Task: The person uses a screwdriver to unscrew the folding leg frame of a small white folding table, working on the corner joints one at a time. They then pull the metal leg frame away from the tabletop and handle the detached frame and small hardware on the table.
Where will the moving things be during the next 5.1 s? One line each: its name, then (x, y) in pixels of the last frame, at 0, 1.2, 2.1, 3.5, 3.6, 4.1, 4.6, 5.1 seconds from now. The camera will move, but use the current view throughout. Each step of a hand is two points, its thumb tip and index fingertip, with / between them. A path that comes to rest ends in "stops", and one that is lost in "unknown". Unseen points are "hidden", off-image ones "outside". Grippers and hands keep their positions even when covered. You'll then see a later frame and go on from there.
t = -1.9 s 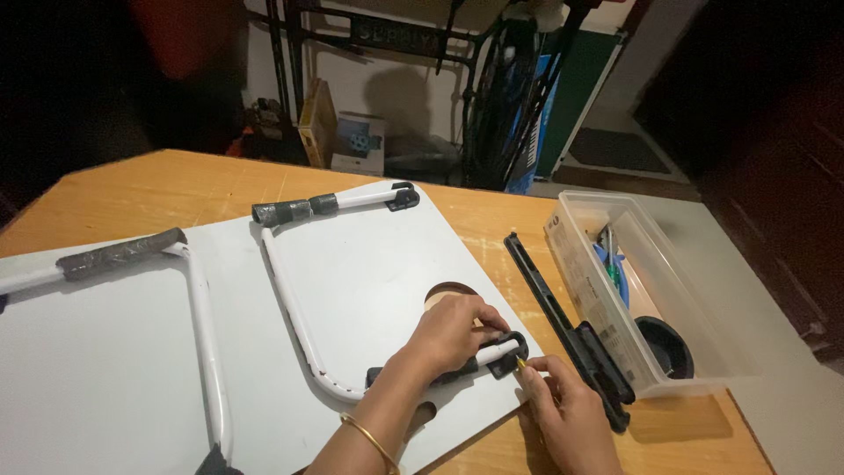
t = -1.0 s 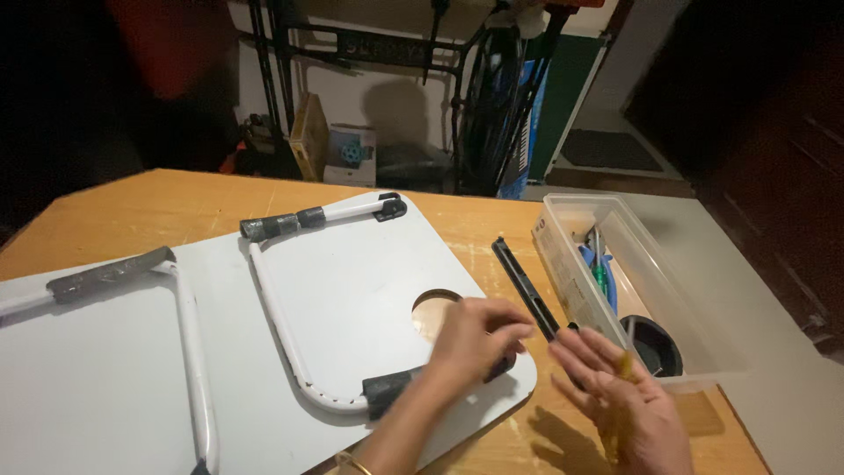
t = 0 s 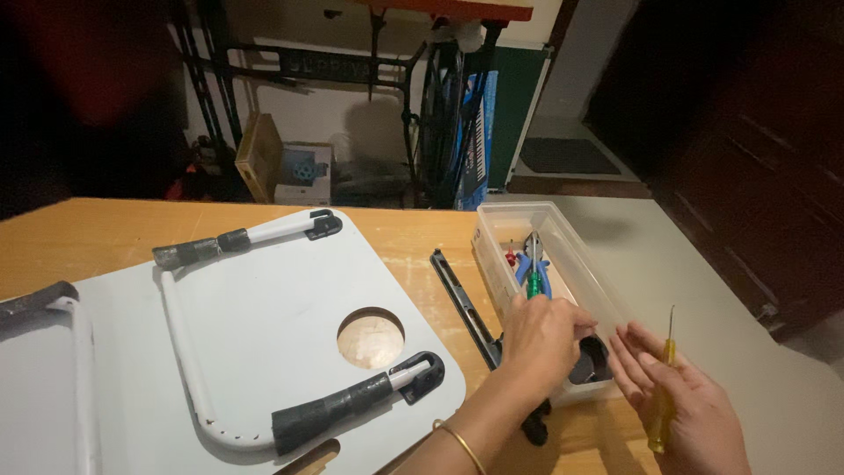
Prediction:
small white folding table: (136, 380) (157, 390) (151, 407) (153, 374) (149, 376) (159, 381) (253, 331) (213, 308)
yellow-handled screwdriver: (666, 375) (491, 345) (456, 334) hidden hidden (398, 280) (398, 306) (398, 335)
left hand: (580, 326)/(593, 326) (459, 371)/(435, 361) (386, 324)/(368, 294) (380, 316)/(381, 293) (388, 313)/(385, 292) (381, 324)/(376, 279) (307, 333)/(302, 294) (354, 337)/(337, 286)
right hand: (652, 357)/(634, 336) (476, 355)/(466, 347) (423, 353)/(461, 349) (443, 384)/(478, 379) (440, 382)/(477, 381) (383, 293)/(408, 282) (419, 295)/(449, 294) (388, 344)/(422, 354)

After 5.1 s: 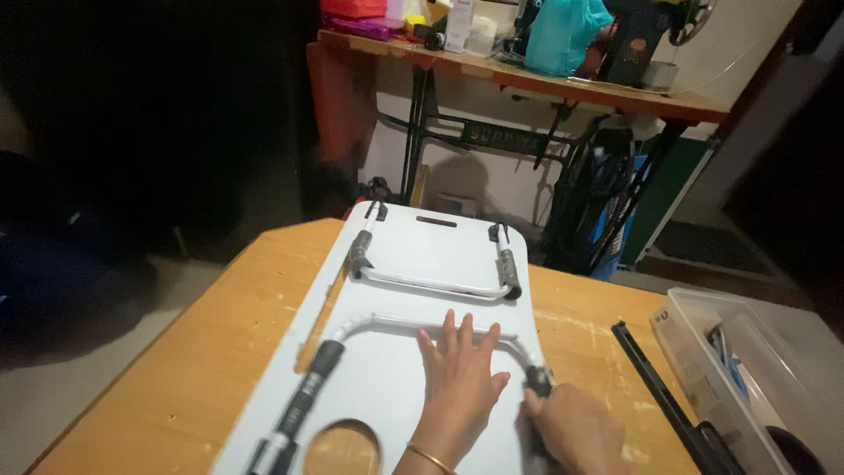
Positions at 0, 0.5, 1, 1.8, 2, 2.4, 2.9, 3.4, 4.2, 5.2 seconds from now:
small white folding table: (409, 323) (393, 327) (391, 325) (398, 327) stops
yellow-handled screwdriver: (539, 391) (539, 423) outside outside outside outside outside outside outside outside
left hand: (505, 380)/(493, 329) (524, 374)/(498, 335) (513, 401)/(484, 358) outside outside outside outside/(480, 474) outside/(476, 451) outside/(479, 452) outside/(463, 456)
right hand: (526, 396)/(555, 417) (533, 432)/(547, 458) outside outside outside outside outside outside outside outside

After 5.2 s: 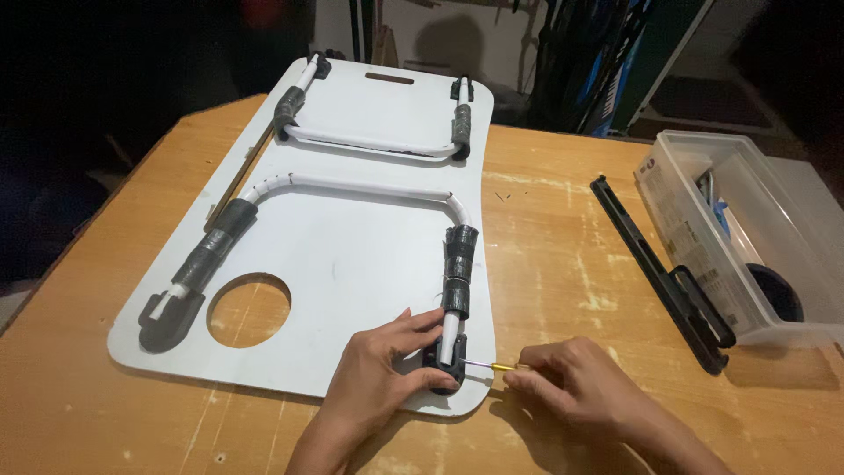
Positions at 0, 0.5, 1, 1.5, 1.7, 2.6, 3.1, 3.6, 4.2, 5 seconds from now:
yellow-handled screwdriver: (506, 368) (506, 368) (511, 364) (514, 369) (516, 363) (516, 370) (511, 363) (518, 358) (521, 356) (519, 331)
left hand: (448, 385)/(440, 327) (455, 382)/(445, 330) (455, 380)/(450, 326) (429, 364)/(452, 339) (431, 361)/(453, 340) (426, 358)/(437, 345) (428, 361)/(438, 346) (432, 351)/(440, 341) (433, 350)/(440, 336) (442, 325)/(449, 316)
right hand: (508, 379)/(536, 409) (517, 360)/(529, 384) (525, 366)/(526, 371) (527, 371)/(539, 393) (529, 375)/(529, 364) (524, 362)/(542, 392) (524, 359)/(536, 387) (523, 373)/(532, 362) (519, 370)/(534, 360) (525, 326)/(539, 358)

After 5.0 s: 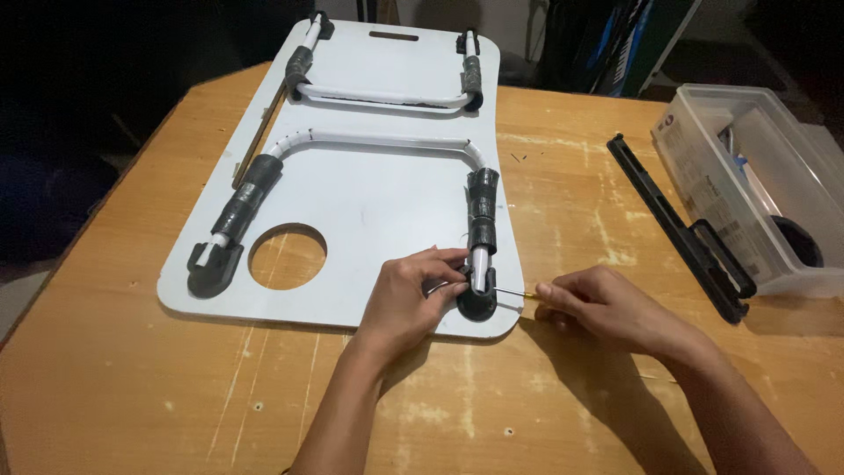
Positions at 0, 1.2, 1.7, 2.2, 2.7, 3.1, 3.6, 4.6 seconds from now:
right hand: (539, 290)/(553, 321) (549, 295)/(553, 303) (541, 322)/(557, 297) (554, 310)/(546, 310) (547, 306)/(538, 311) (543, 304)/(536, 311) (541, 309)/(544, 312) (544, 303)/(546, 308)

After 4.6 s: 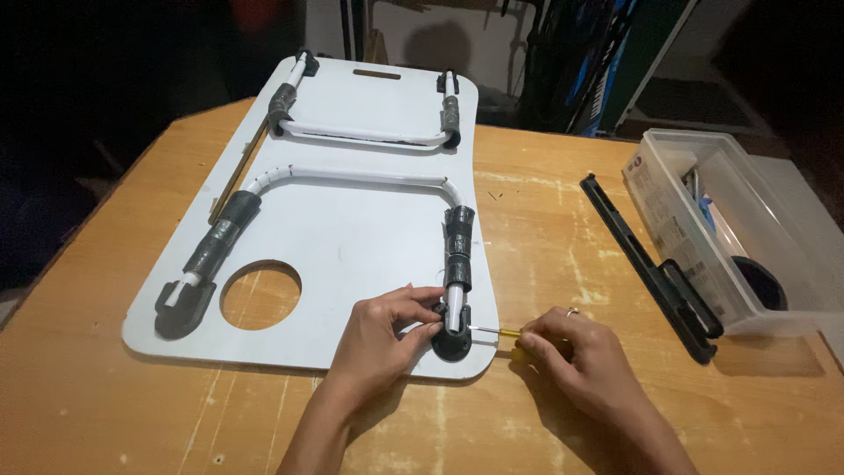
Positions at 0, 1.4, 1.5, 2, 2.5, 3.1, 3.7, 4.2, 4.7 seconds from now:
right hand: (524, 337)/(526, 341) (528, 340)/(531, 326) (528, 342)/(534, 324) (528, 340)/(523, 323) (529, 340)/(534, 328) (525, 347)/(512, 318) (528, 339)/(519, 318) (528, 341)/(521, 327) (526, 342)/(519, 329)

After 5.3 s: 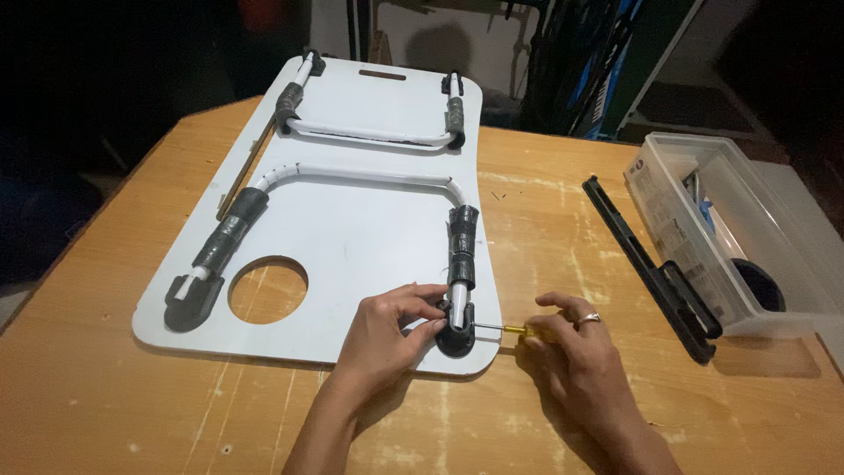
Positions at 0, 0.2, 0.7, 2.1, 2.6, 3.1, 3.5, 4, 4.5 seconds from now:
right hand: (534, 346)/(535, 329) (532, 340)/(537, 322) (535, 339)/(534, 322) (532, 342)/(528, 319) (533, 339)/(527, 317) (530, 347)/(524, 315) (527, 346)/(524, 315) (524, 347)/(521, 316) (530, 348)/(531, 331)

